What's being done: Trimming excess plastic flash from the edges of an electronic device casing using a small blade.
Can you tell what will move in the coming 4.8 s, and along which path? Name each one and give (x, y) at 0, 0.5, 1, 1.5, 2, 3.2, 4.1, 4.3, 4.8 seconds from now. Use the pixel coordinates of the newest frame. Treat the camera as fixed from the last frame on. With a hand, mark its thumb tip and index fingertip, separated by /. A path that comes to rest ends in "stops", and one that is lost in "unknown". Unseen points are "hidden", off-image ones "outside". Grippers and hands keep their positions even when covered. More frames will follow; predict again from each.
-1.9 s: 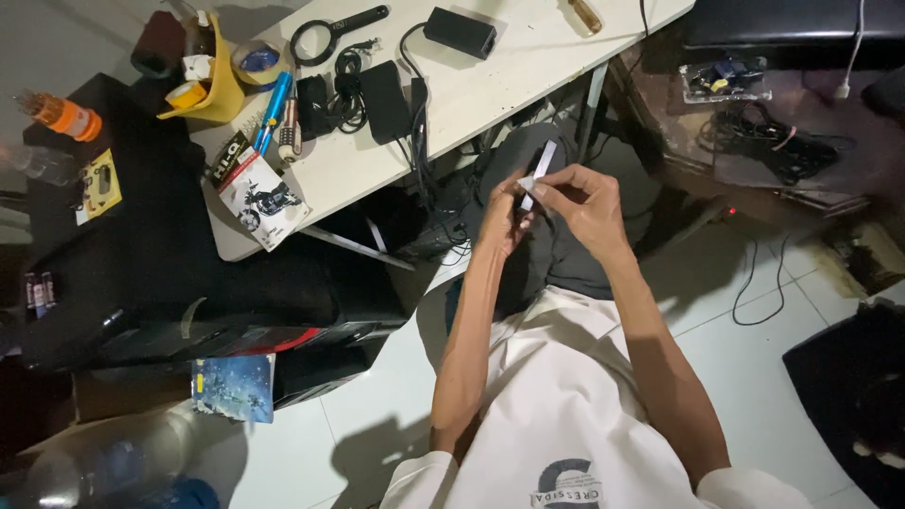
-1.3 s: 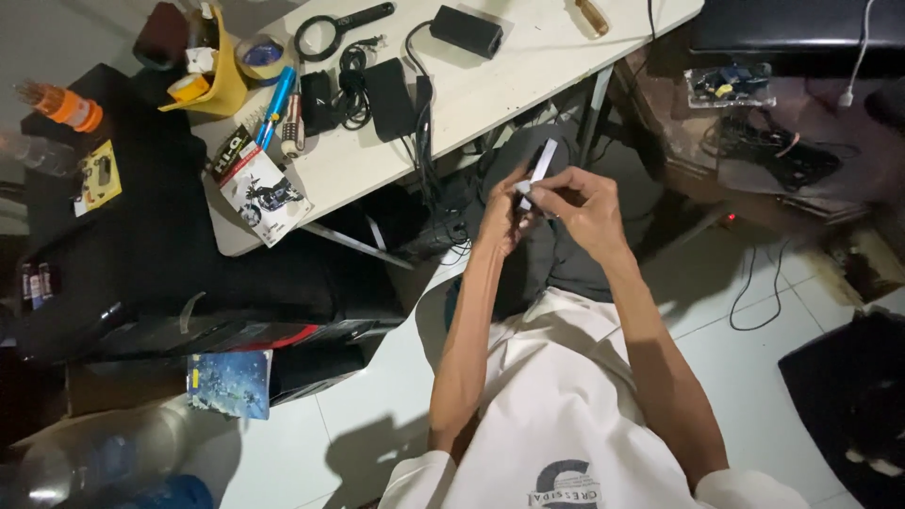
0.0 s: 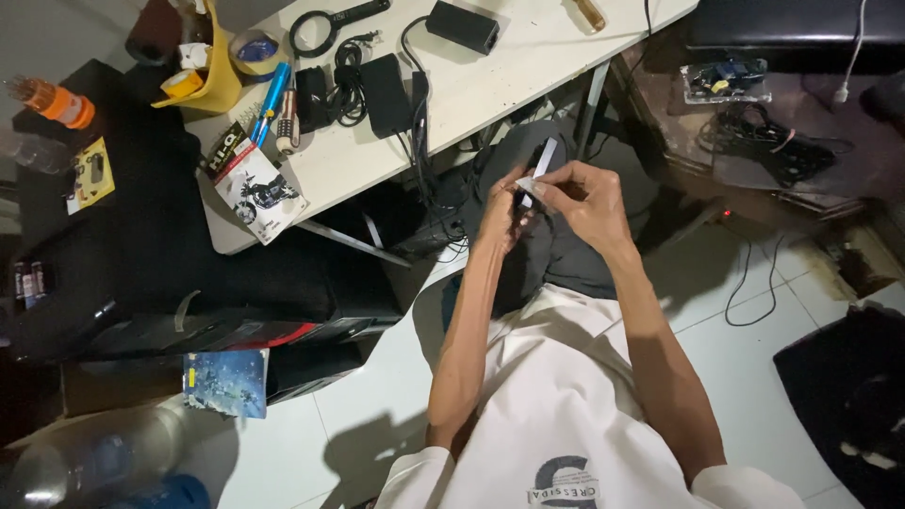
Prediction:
small metal blade: (525, 184) (528, 181) (533, 178) (520, 201) (532, 179) (528, 186) (527, 189) (526, 183) (552, 166)
right hand: (541, 188)/(541, 183) (542, 186)/(544, 183) (549, 179)/(549, 176) (533, 204)/(539, 199) (544, 184)/(547, 179) (545, 188)/(547, 186) (541, 193)/(544, 189) (540, 189)/(543, 184) (566, 166)/(558, 158)

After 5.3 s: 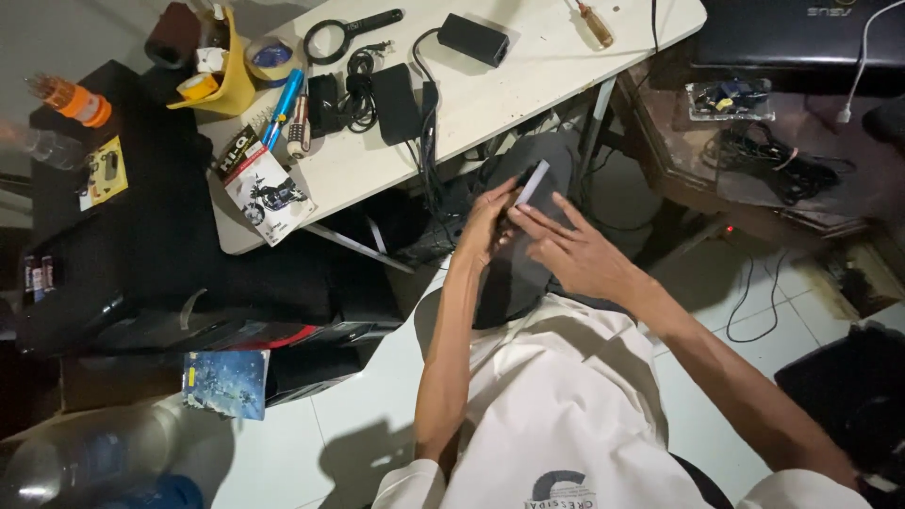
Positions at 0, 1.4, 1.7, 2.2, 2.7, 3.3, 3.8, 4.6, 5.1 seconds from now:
black plastic device casing: (529, 188) (547, 198) (544, 195) (545, 196) (546, 197) (545, 198) (546, 201) (546, 211) (548, 212)
small metal blade: hidden hidden hidden (537, 216) (537, 221) (546, 206) (550, 207) (557, 187) (567, 181)
left hand: (514, 193)/(514, 180) (539, 199)/(544, 184) (530, 197)/(536, 182) (533, 200)/(533, 187) (535, 201)/(536, 185) (539, 203)/(541, 186) (539, 202)/(541, 188) (543, 203)/(544, 191) (545, 207)/(550, 191)
right hand: (532, 250)/(523, 243) (559, 216)/(565, 207) (546, 221)/(543, 226) (545, 223)/(547, 233) (548, 227)/(545, 234) (555, 211)/(560, 221) (558, 208)/(555, 212) (570, 195)/(570, 199) (580, 189)/(579, 194)

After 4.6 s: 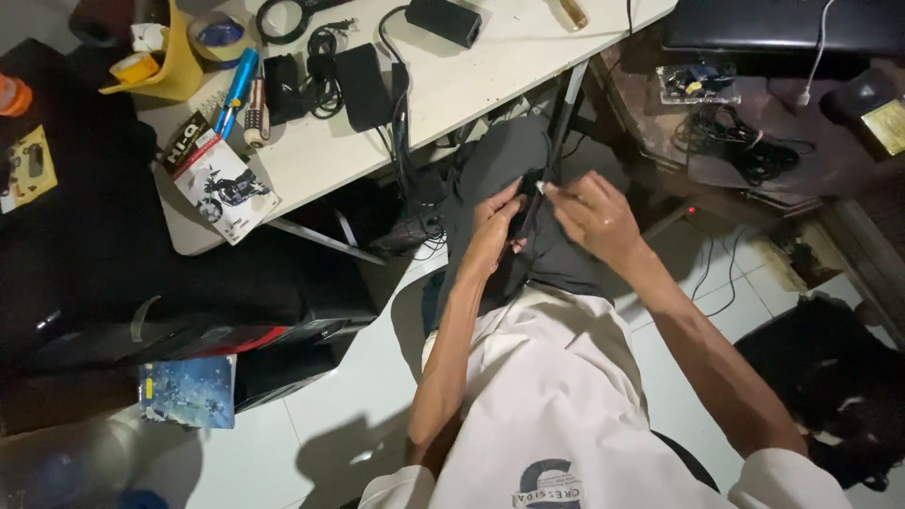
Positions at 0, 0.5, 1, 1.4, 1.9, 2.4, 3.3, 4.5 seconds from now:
right hand: (553, 193)/(553, 197) (563, 186)/(562, 192) (562, 192)/(569, 204) (591, 182)/(595, 181) (555, 221)/(564, 221) (552, 231)/(559, 228) (562, 191)/(565, 178) (559, 195)/(560, 186)

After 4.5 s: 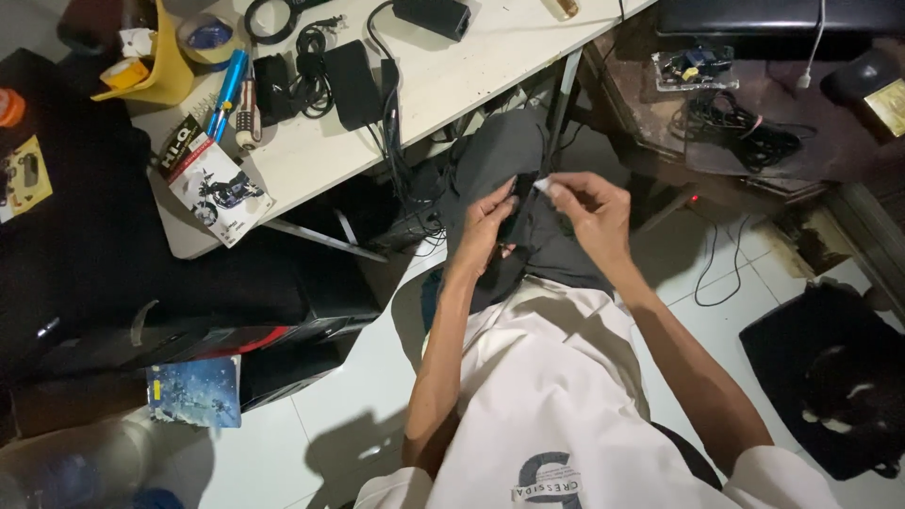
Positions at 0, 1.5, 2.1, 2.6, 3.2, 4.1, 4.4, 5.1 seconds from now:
black plastic device casing: (516, 208) (518, 185) (515, 185) (516, 185) (519, 192) (512, 222) (511, 202) (498, 190)
small metal blade: (542, 184) (532, 198) (524, 201) (518, 221) (529, 197) (540, 186) (542, 192) (556, 179)
left hand: (511, 201)/(512, 182) (505, 184)/(505, 152) (504, 179)/(501, 148) (504, 181)/(502, 149) (506, 187)/(507, 156) (510, 209)/(523, 204) (456, 156)/(522, 193) (465, 164)/(497, 166)
right hand: (552, 190)/(552, 181) (547, 200)/(548, 195) (539, 205)/(542, 200) (531, 221)/(533, 213) (543, 199)/(546, 192) (552, 214)/(548, 205) (547, 213)/(547, 208) (566, 198)/(564, 186)

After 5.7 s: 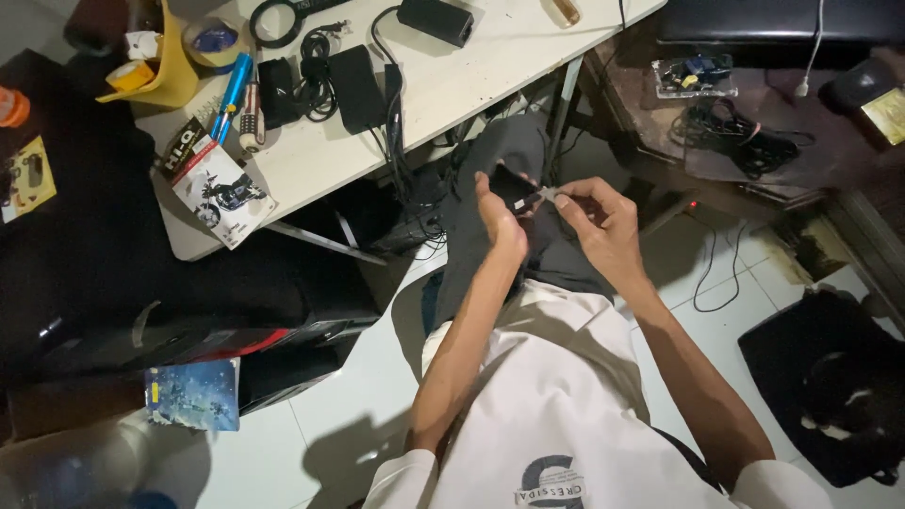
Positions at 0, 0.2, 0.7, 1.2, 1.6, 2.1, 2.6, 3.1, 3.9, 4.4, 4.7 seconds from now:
black plastic device casing: (513, 188) (512, 181) (501, 175) (493, 177) stops
small metal blade: (549, 194) (542, 196) (532, 207) (532, 210) (533, 208) (530, 208) (531, 212) (529, 213) (520, 207) stops
left hand: (472, 166)/(508, 171) (472, 158)/(496, 149) (466, 167)/(476, 139) (460, 174)/(459, 142) (456, 175)/(457, 138) (455, 177)/(461, 143) (458, 182)/(463, 148) (449, 182)/(457, 148) (445, 183)/(457, 157) stops
right hand: (562, 202)/(560, 197) (552, 203)/(552, 199) (543, 207)/(535, 215) (545, 208)/(538, 217) (548, 206)/(542, 217) (546, 204)/(540, 215) (543, 208)/(541, 220) (544, 209)/(541, 226) (547, 188)/(536, 212) (528, 204)/(527, 219) (534, 203)/(533, 219)

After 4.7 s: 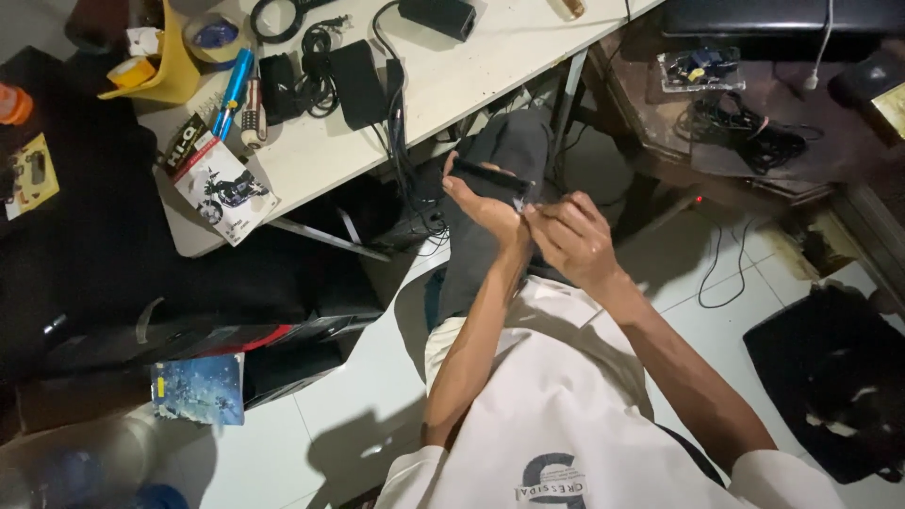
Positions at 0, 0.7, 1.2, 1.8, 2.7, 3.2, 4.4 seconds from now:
black plastic device casing: (492, 180) (489, 178) (475, 175) (470, 173) (474, 172) (478, 173) (542, 182)
small metal blade: (518, 205) (520, 203) (506, 195) (502, 200) (500, 195) (504, 196) hidden
left hand: (442, 184)/(455, 154) (440, 181)/(454, 157) (440, 175)/(429, 162) (423, 177)/(436, 149) (428, 175)/(429, 150) (430, 169)/(442, 152) (515, 167)/(544, 169)
right hand: (531, 201)/(530, 216) (527, 209)/(528, 219) (513, 197)/(517, 208) (510, 202)/(510, 214) (510, 200)/(510, 207) (511, 200)/(514, 207) (565, 215)/(576, 212)

